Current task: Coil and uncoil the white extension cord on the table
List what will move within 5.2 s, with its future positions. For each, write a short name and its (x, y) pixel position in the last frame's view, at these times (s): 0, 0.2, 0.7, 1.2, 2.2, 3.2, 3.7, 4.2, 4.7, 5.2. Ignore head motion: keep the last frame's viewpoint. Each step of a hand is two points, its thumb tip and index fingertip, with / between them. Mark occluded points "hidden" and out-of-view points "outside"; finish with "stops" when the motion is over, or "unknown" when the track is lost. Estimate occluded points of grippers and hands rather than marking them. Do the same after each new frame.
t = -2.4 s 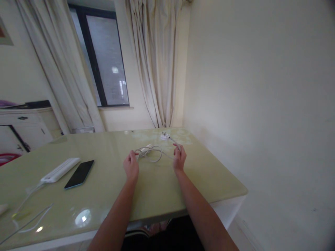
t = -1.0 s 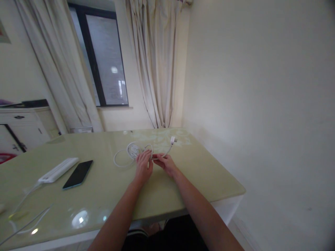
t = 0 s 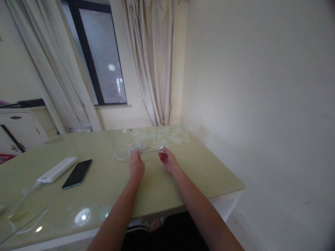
white extension cord: (138, 149) (140, 149) (137, 149) (140, 150) (150, 153) (151, 149) (154, 152) (152, 153) (154, 154) (151, 155)
left hand: (138, 154)/(142, 149) (144, 154)/(147, 150) (146, 156)/(150, 151) (151, 158)/(155, 153) (123, 156)/(125, 154) (144, 151)/(142, 153) (148, 156)/(145, 155) (145, 155)/(138, 151) (144, 158)/(143, 152) (136, 158)/(138, 154)
right hand: (163, 147)/(162, 150) (168, 144)/(170, 146) (154, 154)/(156, 164) (155, 152)/(153, 160) (174, 148)/(172, 147) (156, 154)/(160, 142) (179, 143)/(172, 146) (172, 143)/(166, 147) (177, 144)/(173, 142) (169, 146)/(167, 145)

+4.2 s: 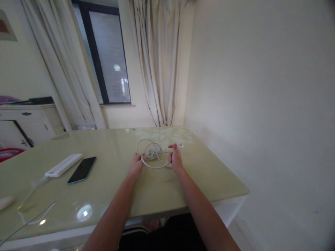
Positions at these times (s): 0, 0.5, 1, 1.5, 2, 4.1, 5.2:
white extension cord: (155, 153) (157, 154) (153, 155) (153, 155) (154, 155) (158, 159) (167, 150)
left hand: (148, 155)/(141, 150) (147, 158)/(145, 152) (139, 157)/(141, 153) (143, 151)/(141, 151) (141, 150)/(144, 150) (151, 154)/(152, 157) (129, 151)/(121, 148)
right hand: (175, 143)/(168, 148) (180, 145)/(176, 143) (172, 147)/(169, 145) (169, 148)/(165, 147) (172, 147)/(168, 147) (157, 158)/(152, 158) (176, 143)/(174, 139)

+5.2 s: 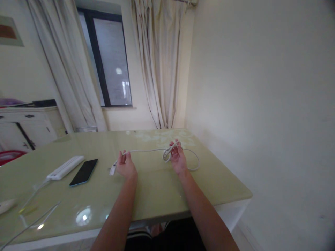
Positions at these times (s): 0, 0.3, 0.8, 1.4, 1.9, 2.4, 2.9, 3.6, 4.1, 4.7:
white extension cord: (169, 153) (171, 151) (168, 149) (172, 145) (172, 129) (162, 132) (175, 144) (157, 145) (158, 143) (166, 142)
left hand: (131, 153)/(123, 150) (125, 150)/(117, 148) (98, 146)/(90, 146) (138, 152)/(145, 145) (152, 160)/(150, 154) (131, 148)/(139, 150) (146, 155)/(144, 146) (152, 151)/(167, 158) (157, 155)/(157, 157) (140, 149)/(141, 147)
right hand: (178, 145)/(176, 141) (182, 144)/(181, 140) (188, 135)/(185, 137) (169, 127)/(171, 129) (177, 104)/(177, 112) (176, 103)/(173, 110) (185, 102)/(182, 105) (167, 112)/(163, 120) (171, 110)/(167, 120) (180, 114)/(177, 119)

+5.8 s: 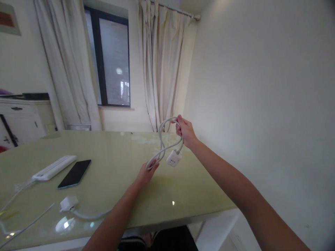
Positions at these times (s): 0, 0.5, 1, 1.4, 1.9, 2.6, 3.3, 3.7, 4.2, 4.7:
white extension cord: (163, 149) (157, 149) (157, 146) (161, 146) (148, 148) (147, 165) (153, 166) (158, 164) (165, 166) (166, 165)
left hand: (160, 165)/(159, 160) (157, 164)/(155, 164) (154, 158)/(158, 159) (151, 157)/(152, 159) (130, 152)/(135, 155) (132, 156)/(132, 156) (144, 159)/(147, 156) (145, 160)/(147, 159) (144, 161)/(146, 160) (145, 159)/(147, 159)
right hand: (179, 113)/(173, 122) (180, 113)/(173, 122) (176, 120)/(172, 127) (173, 133)/(173, 139) (166, 145)/(163, 150) (163, 159)/(161, 162) (148, 157)/(146, 154) (174, 136)/(175, 139) (154, 155)/(149, 151) (158, 148)/(161, 150)

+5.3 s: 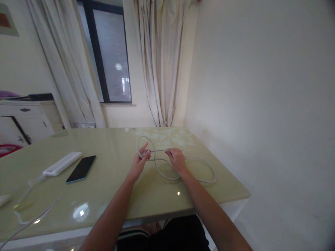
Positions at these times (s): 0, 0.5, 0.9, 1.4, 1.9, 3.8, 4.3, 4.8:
left hand: (150, 152)/(148, 144) (143, 149)/(145, 145) (137, 153)/(135, 151) (131, 153)/(129, 157) (124, 149)/(128, 153) (158, 165)/(160, 157) (148, 161)/(146, 162) (145, 169)/(144, 163)
right hand: (165, 152)/(165, 152) (168, 151)/(167, 153) (192, 145)/(184, 148) (199, 144)/(190, 147) (194, 144)/(187, 149) unknown

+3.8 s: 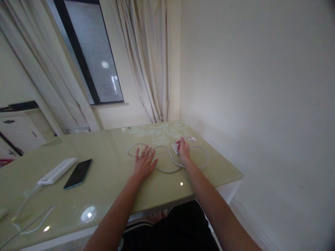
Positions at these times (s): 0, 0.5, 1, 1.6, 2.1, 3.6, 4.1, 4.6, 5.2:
white extension cord: (167, 158) (167, 158) (167, 158) (166, 155) (167, 156) (149, 133) (154, 148) (152, 176) (165, 172)
left hand: (156, 160)/(157, 152) (145, 158)/(144, 158) (144, 165)/(141, 160) (142, 157)/(141, 149) (141, 155)/(142, 152) (115, 128)/(113, 138) unknown

